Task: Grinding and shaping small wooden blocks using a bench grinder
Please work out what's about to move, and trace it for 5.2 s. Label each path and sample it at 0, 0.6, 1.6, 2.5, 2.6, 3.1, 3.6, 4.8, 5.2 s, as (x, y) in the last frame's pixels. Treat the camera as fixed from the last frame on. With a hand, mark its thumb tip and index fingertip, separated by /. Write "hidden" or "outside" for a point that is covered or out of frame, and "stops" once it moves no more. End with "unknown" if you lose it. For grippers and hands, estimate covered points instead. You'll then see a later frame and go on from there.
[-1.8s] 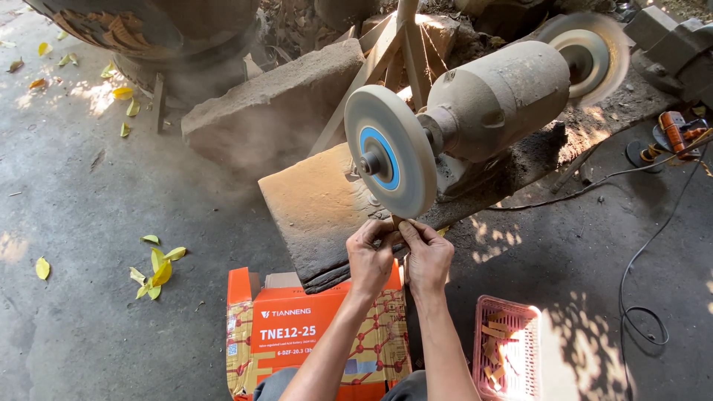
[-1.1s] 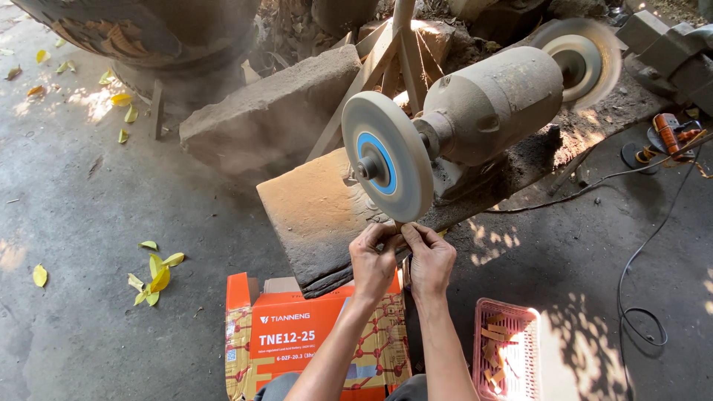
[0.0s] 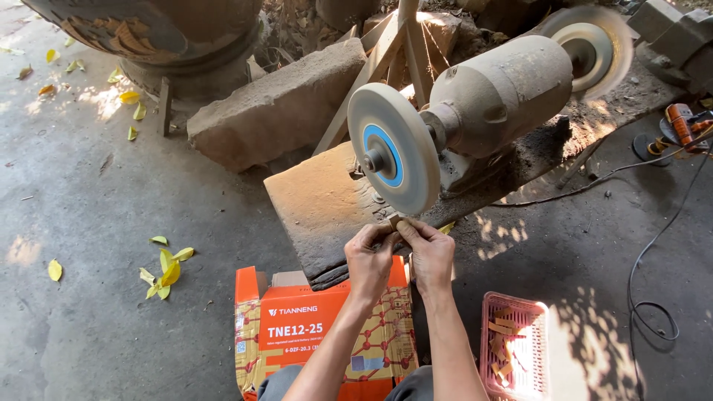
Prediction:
left hand: (401, 233)/(401, 233) (385, 228)/(380, 223) (374, 226)/(367, 217) (398, 230)/(390, 230) (397, 228)/(391, 228) (392, 231)/(386, 229) (382, 240)/(376, 230) (376, 228)/(371, 222) (397, 224)/(391, 224)

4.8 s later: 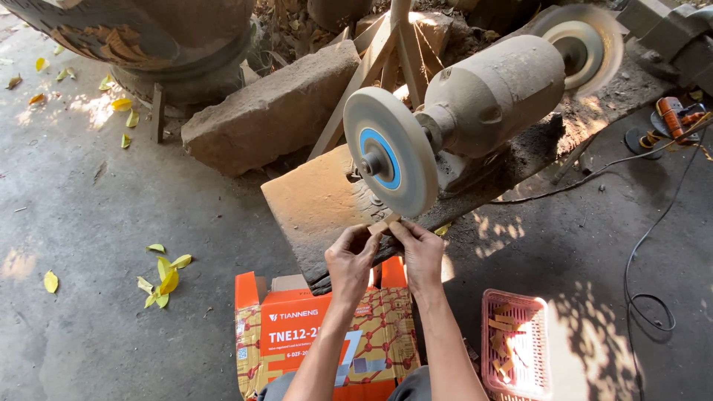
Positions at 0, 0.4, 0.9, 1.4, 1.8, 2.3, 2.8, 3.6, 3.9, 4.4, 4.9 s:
small curved wooden piece: (383, 225) (395, 224) (390, 228) (395, 227) (395, 231) (405, 235) hidden hidden hidden hidden hidden
bundle of curved wooden pieces: hidden hidden hidden hidden hidden hidden (466, 328) (467, 333) (540, 360) outside outside
left hand: (378, 232)/(372, 226) (398, 227)/(392, 227) (394, 232)/(388, 232) (401, 232)/(394, 232) (394, 244)/(388, 242) (404, 252)/(395, 247) (397, 256)/(384, 243) (434, 322)/(433, 309) outside/(515, 326) outside/(564, 396) outside
right hand: (388, 225)/(392, 222) (401, 227)/(398, 216) (393, 234)/(396, 218) (399, 234)/(402, 220) (397, 239)/(398, 230) (407, 240)/(407, 236) (494, 276)/(497, 277) (463, 331)/(471, 336) (557, 368)/(538, 346) outside/(571, 386) outside

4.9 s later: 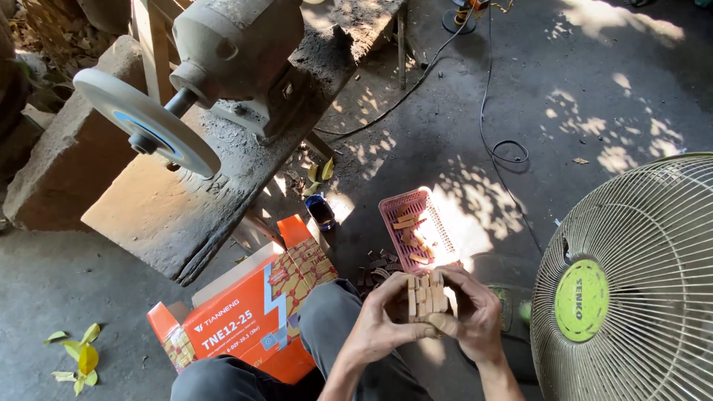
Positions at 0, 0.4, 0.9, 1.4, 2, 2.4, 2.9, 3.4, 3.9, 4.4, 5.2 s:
bundle of curved wooden pieces: (427, 296) (431, 307) (424, 306) (407, 282) (430, 298) (433, 347) (377, 291) (289, 341) (318, 348) (321, 313) (268, 273)
left hand: (435, 332)/(427, 283) (426, 311)/(428, 290) (417, 299)/(434, 298) (402, 276)/(405, 252) (419, 283)/(406, 253) (298, 289)/(306, 277) (339, 313)/(332, 280) (319, 343)/(324, 329) (310, 352)/(311, 329) (311, 304)/(319, 269) (292, 259)/(300, 258)
right hand: (427, 321)/(435, 274) (457, 276)/(427, 266) (452, 259)/(443, 278) (464, 273)/(460, 285) (425, 306)/(423, 313) (420, 321)/(429, 339) (375, 258)/(372, 245) (272, 305)/(286, 310) (339, 285)/(322, 296) (332, 306)/(325, 309) (314, 267)/(313, 253)

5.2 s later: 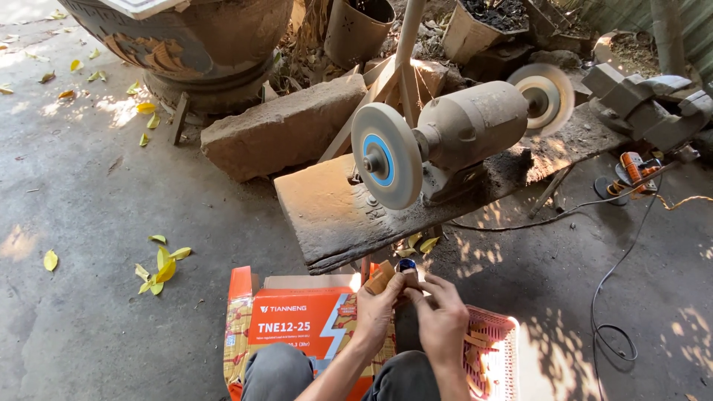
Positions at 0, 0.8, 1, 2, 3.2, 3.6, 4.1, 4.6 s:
bundle of curved wooden pieces: (380, 277) (364, 230) (368, 231) (366, 230) (370, 228) stops
small curved wooden piece: (410, 280) (391, 224) (384, 222) (382, 217) stops
left hand: (401, 278)/(404, 281) (386, 230)/(380, 226) (389, 234)/(387, 231) (381, 225)/(382, 222) (384, 224)/(386, 220) stops
right hand: (411, 295)/(416, 284) (393, 222)/(396, 219) (385, 221)/(388, 218) (381, 219)/(382, 218) (384, 219)/(385, 218) stops

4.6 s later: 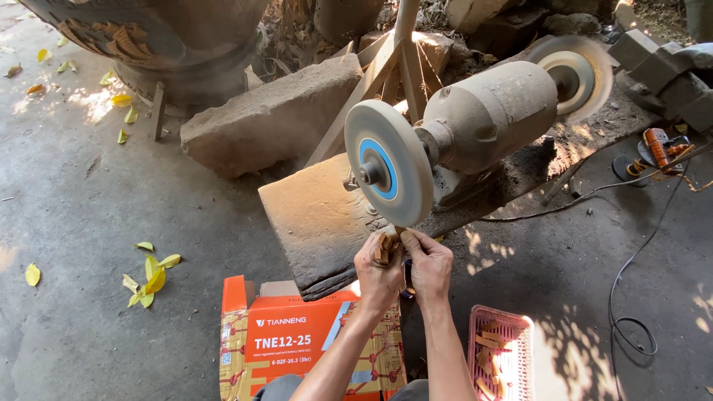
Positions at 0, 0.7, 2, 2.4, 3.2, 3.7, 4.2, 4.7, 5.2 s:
bundle of curved wooden pieces: (384, 248) (361, 244) (354, 242) (371, 235) (359, 238) (372, 235) (405, 236) (394, 240) (364, 237)
small curved wooden piece: (400, 232) (405, 234) (383, 227) (401, 230) (388, 230) (401, 230) (440, 228) (426, 235) (398, 231)
left hand: (402, 243)/(405, 241) (389, 246)/(379, 237) (375, 238)/(371, 235) (408, 234)/(401, 230) (388, 236)/(382, 236) (400, 236)/(397, 239) (421, 240)/(421, 235) (412, 243)/(409, 249) (394, 234)/(389, 236)
right hand: (400, 235)/(400, 232) (408, 236)/(410, 229) (384, 229)/(391, 232) (405, 233)/(404, 218) (391, 240)/(392, 225) (400, 237)/(409, 220) (444, 225)/(446, 228) (440, 241)/(440, 234) (406, 230)/(411, 228)

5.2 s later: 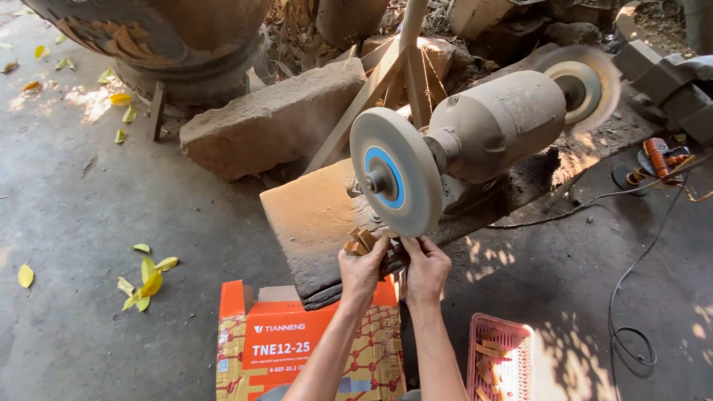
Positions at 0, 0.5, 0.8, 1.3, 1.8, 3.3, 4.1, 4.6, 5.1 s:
bundle of curved wooden pieces: (360, 242) (355, 244) (359, 239) (360, 246) (363, 242) (358, 259) (340, 251) (377, 258) (378, 253)
small curved wooden piece: (393, 235) (385, 233) (388, 232) (389, 240) (391, 237) (414, 257) (419, 255) (429, 255) (425, 253)
small curved wooden piece: hidden hidden hidden hidden hidden hidden (389, 255) (396, 248) (396, 241)
left hand: (389, 239)/(385, 241) (378, 243)/(374, 245) (385, 240)/(381, 242) (393, 242)/(388, 242) (396, 240)/(389, 239) (376, 251)/(379, 265) (359, 240)/(360, 240) (402, 263)/(398, 255) (399, 252)/(398, 250)
right hand: (402, 235)/(406, 233) (395, 236)/(396, 231) (390, 241)/(393, 222) (390, 246)/(393, 225) (390, 248)/(393, 225) (384, 257)/(389, 253) (383, 257)/(393, 261) (395, 252)/(406, 242) (394, 241)/(397, 239)

